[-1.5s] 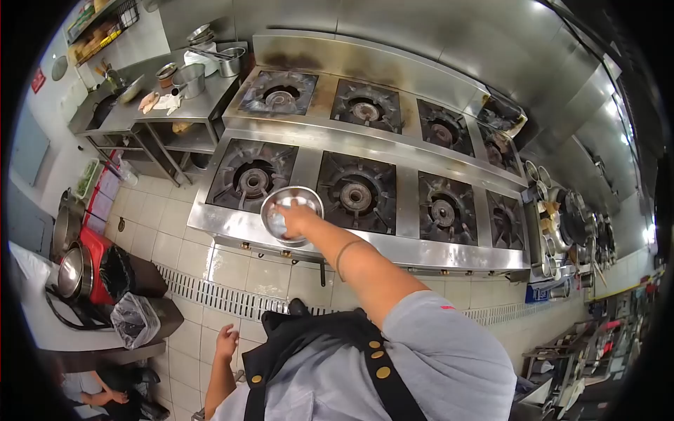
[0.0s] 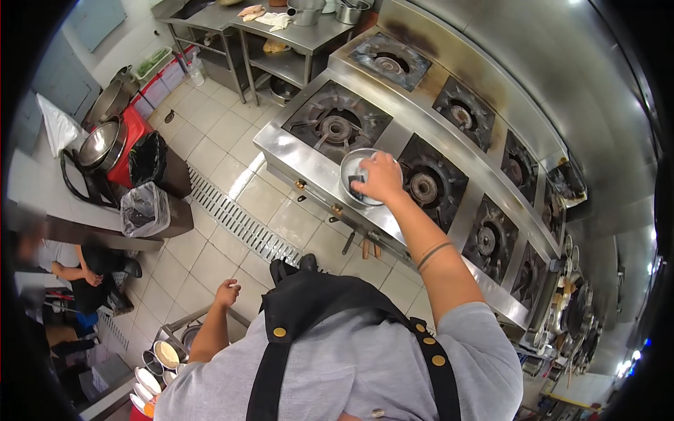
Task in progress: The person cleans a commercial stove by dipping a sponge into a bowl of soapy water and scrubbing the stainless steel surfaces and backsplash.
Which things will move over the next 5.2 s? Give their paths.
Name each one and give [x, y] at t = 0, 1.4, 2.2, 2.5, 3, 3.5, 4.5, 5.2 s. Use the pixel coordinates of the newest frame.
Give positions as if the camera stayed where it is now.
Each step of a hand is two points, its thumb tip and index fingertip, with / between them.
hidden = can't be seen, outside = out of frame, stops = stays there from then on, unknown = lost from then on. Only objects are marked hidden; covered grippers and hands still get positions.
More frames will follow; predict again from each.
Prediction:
dark scouring pad: [357, 184] hidden [362, 169] [368, 170] [380, 163] [384, 173] [382, 160] [391, 141]
left hand: [239, 287]/[237, 281] [312, 362]/[307, 359] [313, 276]/[309, 269] [344, 206]/[336, 186] [368, 163]/[368, 146] [361, 168]/[366, 158] [362, 151]/[367, 149] [358, 152]/[363, 150]
right hand: [358, 184]/[364, 168] [362, 189]/[356, 182] [372, 169]/[369, 163] [376, 170]/[376, 165] [390, 165]/[391, 158] [403, 170]/[401, 166] [396, 165]/[393, 155] [384, 138]/[396, 130]

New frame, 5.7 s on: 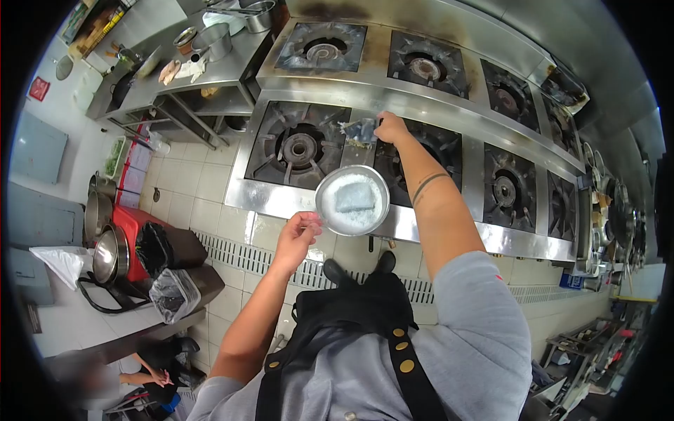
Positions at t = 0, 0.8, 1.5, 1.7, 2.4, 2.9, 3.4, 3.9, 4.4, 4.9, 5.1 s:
round steel bowl: [352, 200] [350, 201] [350, 200] [352, 197] [352, 199] [352, 200] [350, 203] [350, 203] [352, 202] [402, 196] [454, 174]
light blue soapy sponge: [354, 198] [350, 192] [352, 177] [341, 200] [343, 197] [344, 191] [345, 183] [341, 192] [342, 198] [383, 189] [440, 166]
left hand: [315, 226]/[316, 216] [329, 219]/[330, 227] [330, 219]/[332, 228] [332, 217]/[333, 227] [332, 218]/[333, 225] [327, 218]/[329, 227] [328, 219]/[333, 225] [328, 219]/[332, 227] [328, 218]/[329, 223] [365, 204]/[367, 203] [423, 183]/[424, 180]
right hand: [375, 132]/[379, 116] [361, 195]/[346, 184] [347, 186]/[354, 177] [341, 215]/[339, 181] [342, 192]/[351, 193] [345, 208]/[347, 195] [351, 196]/[342, 187] [350, 200]/[346, 179] [348, 205]/[340, 193] [396, 199]/[388, 184] [448, 173]/[450, 155]

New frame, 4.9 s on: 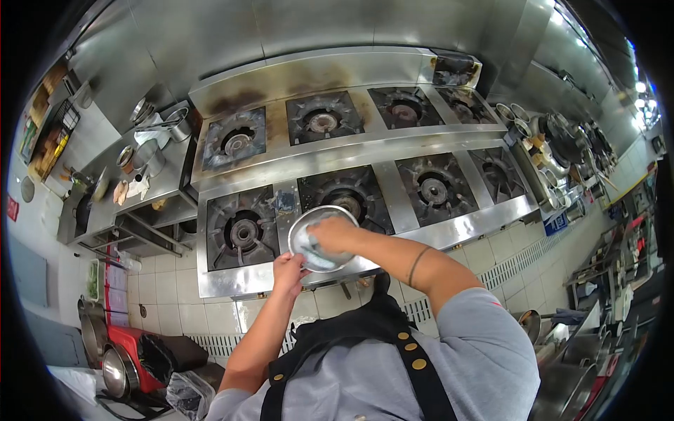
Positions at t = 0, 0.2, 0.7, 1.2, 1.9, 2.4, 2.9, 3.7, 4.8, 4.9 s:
round steel bowl: [322, 239] [360, 202] [396, 156] stops
light blue soapy sponge: [310, 240] [347, 201] [390, 162] [389, 162] [413, 150] [445, 146] [426, 146] [419, 154] [400, 54] [397, 41]
white cloth rag: [138, 188] [138, 188] [138, 188] [138, 188] [138, 188] [136, 186] [137, 187] [187, 186] [292, 194] [291, 192]
left hand: [300, 257]/[301, 256] [341, 221]/[341, 218] [381, 170]/[382, 168] [308, 202]/[302, 199] [146, 198]/[144, 196] [146, 192]/[143, 191] [132, 183]/[132, 184] [161, 165]/[165, 157] [297, 185]/[294, 180] [297, 185]/[293, 180]
right hand: [323, 243]/[314, 234] [356, 204]/[352, 189] [399, 167]/[387, 156] [397, 167]/[388, 162] [408, 155]/[413, 139] [430, 148]/[435, 140] [411, 150]/[414, 144] [403, 155]/[409, 146] [397, 57]/[401, 48] [395, 44]/[400, 37]

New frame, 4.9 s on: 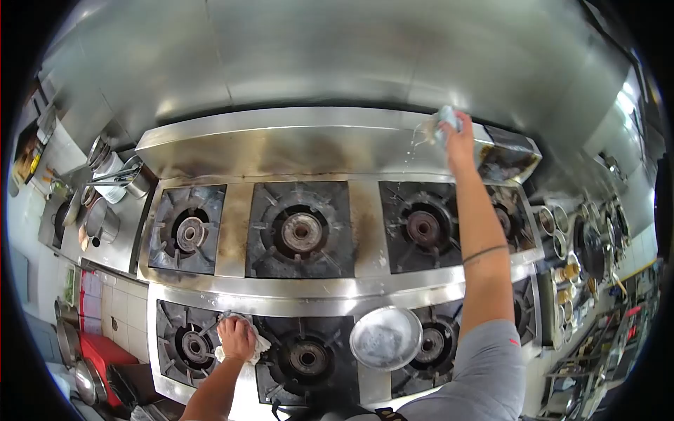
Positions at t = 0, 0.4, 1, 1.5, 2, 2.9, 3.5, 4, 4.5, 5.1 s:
light blue soapy sponge: [447, 121] [289, 111] [406, 119] [348, 159] [395, 171] [421, 161] [357, 157] [362, 149] [367, 139] [435, 158]
right hand: [441, 125]/[451, 113] [290, 120]/[295, 115] [401, 137]/[395, 122] [309, 130]/[302, 122] [387, 181]/[399, 164] [412, 165]/[428, 162] [352, 161]/[353, 156] [298, 157]/[305, 149] [332, 149]/[365, 134] [431, 138]/[434, 156]

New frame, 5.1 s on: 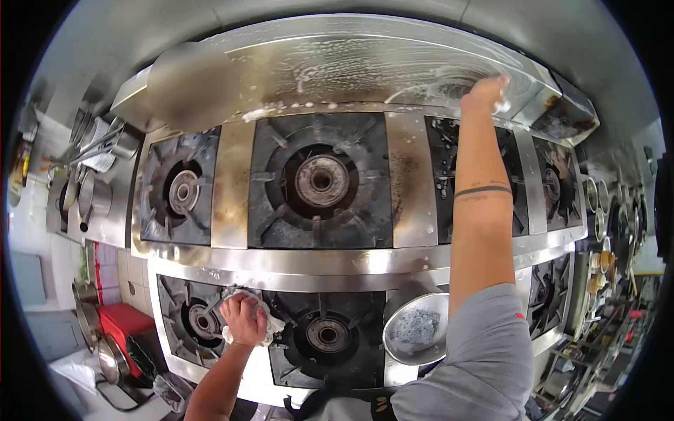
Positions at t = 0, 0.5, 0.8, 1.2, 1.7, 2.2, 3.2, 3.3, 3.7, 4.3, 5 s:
light blue soapy sponge: [499, 97] [365, 71] [276, 46] [341, 69] [256, 47] [156, 86] [144, 108] [133, 119] [168, 119] [197, 108] [297, 84]
white cloth rag: [252, 320] [248, 321] [241, 324] [233, 325] [236, 320] [142, 339] [155, 362] [151, 359] [158, 362] [205, 344] [239, 338]
left hand: [260, 310]/[253, 302] [259, 312]/[252, 304] [255, 313]/[249, 306] [254, 314]/[247, 307] [254, 332]/[251, 321] [135, 336]/[137, 328] [141, 351]/[139, 341] [134, 351]/[135, 341] [143, 348]/[149, 343] [199, 348]/[199, 340] [257, 342]/[254, 337]
right hand: [498, 71]/[494, 93] [358, 47]/[360, 60] [256, 79]/[291, 44] [293, 83]/[334, 63] [239, 66]/[265, 41] [159, 85]/[162, 67] [161, 117]/[149, 110] [151, 124]/[139, 119] [176, 122]/[175, 114] [217, 112]/[214, 105] [300, 89]/[299, 82]

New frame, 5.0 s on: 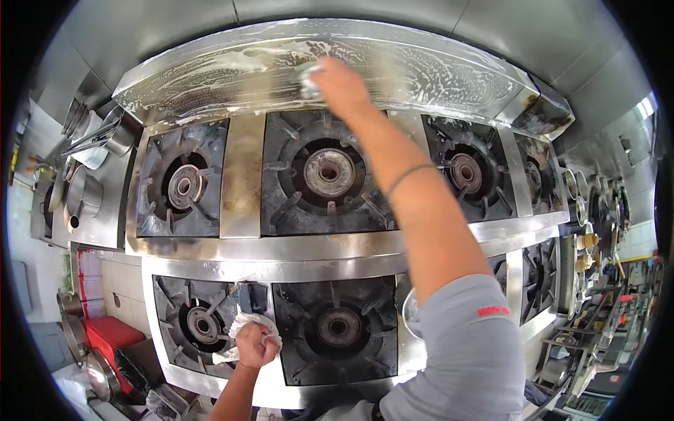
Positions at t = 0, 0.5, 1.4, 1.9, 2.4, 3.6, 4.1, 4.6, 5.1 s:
light blue soapy sponge: [313, 80] [329, 103] [404, 168] [441, 226] [455, 293] [236, 132] [244, 137] [442, 300] [447, 278]
white cloth rag: [250, 336] [249, 338] [248, 336] [250, 340] [246, 341] [242, 337] [240, 339] [229, 356] [166, 405]
left hand: [270, 338]/[266, 333] [271, 337]/[267, 333] [271, 340]/[266, 334] [270, 339]/[266, 333] [272, 339]/[267, 333] [270, 339]/[266, 334] [271, 339]/[265, 334] [233, 350]/[231, 346] [140, 403]/[141, 406]
right hand: [316, 84]/[314, 78] [336, 110]/[326, 99] [419, 181]/[400, 165] [455, 233]/[441, 219] [456, 304]/[451, 279] [241, 147]/[244, 144] [246, 154]/[247, 155] [448, 314]/[442, 295] [452, 278]/[448, 266]

